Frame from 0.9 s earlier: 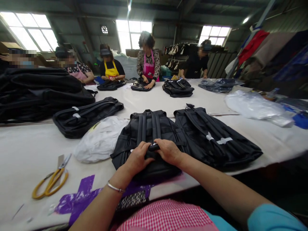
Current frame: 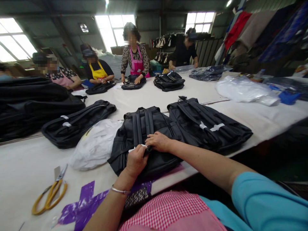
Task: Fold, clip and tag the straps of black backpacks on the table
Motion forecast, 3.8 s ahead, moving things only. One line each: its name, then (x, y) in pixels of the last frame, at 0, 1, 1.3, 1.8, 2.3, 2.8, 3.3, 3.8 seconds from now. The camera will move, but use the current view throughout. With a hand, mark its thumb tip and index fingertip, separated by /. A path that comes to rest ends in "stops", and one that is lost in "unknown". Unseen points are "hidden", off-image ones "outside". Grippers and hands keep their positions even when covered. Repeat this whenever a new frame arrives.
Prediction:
black backpack with white strap wraps: (147, 141) (145, 142) (144, 143) (144, 144) (141, 148) (141, 146) (143, 147) (146, 144)
left hand: (147, 152)/(147, 151) (134, 158)/(141, 150) (134, 163)/(139, 152) (136, 160)/(135, 141) (129, 154)/(131, 140) (135, 156)/(141, 150) (128, 169)/(131, 157) (118, 172)/(120, 174)
right hand: (150, 148)/(147, 147) (157, 155)/(147, 151) (157, 164)/(150, 153) (141, 163)/(137, 152) (142, 146)/(143, 145) (140, 165)/(140, 159) (162, 158)/(155, 148) (187, 147)/(189, 141)

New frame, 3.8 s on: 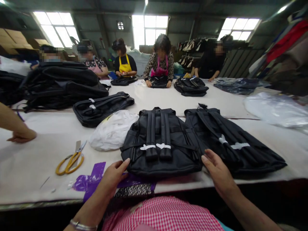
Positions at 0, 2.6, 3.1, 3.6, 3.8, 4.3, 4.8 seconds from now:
black backpack with white strap wraps: (160, 141) (235, 108) (230, 138) (229, 138) (230, 138) (232, 139) (234, 136)
right hand: (204, 157)/(205, 151) (259, 109)/(248, 102) (273, 156)/(265, 154) (269, 158)/(260, 155) (269, 157)/(261, 155) (256, 158)/(255, 156) (264, 156)/(262, 154)

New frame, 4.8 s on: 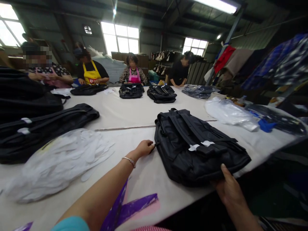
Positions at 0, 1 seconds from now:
black backpack with white strap wraps: (196, 146) (193, 135)
left hand: (154, 147)/(155, 145) (181, 167)/(179, 161)
right hand: (220, 165)/(219, 161) (224, 145)/(226, 142)

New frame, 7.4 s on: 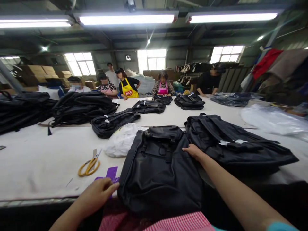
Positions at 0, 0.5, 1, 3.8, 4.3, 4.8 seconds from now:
black backpack with front flap: (161, 170) (160, 161) (162, 167) (162, 158) (164, 160) (163, 161)
left hand: (121, 183)/(113, 194) (138, 148)/(135, 148) (132, 138)/(132, 139) unknown

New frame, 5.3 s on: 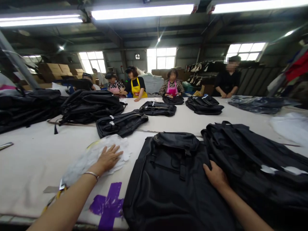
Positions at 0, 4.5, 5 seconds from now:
black backpack with front flap: (173, 183) (181, 175) (184, 178)
bundle of white strips: (96, 160) (102, 183) (102, 183)

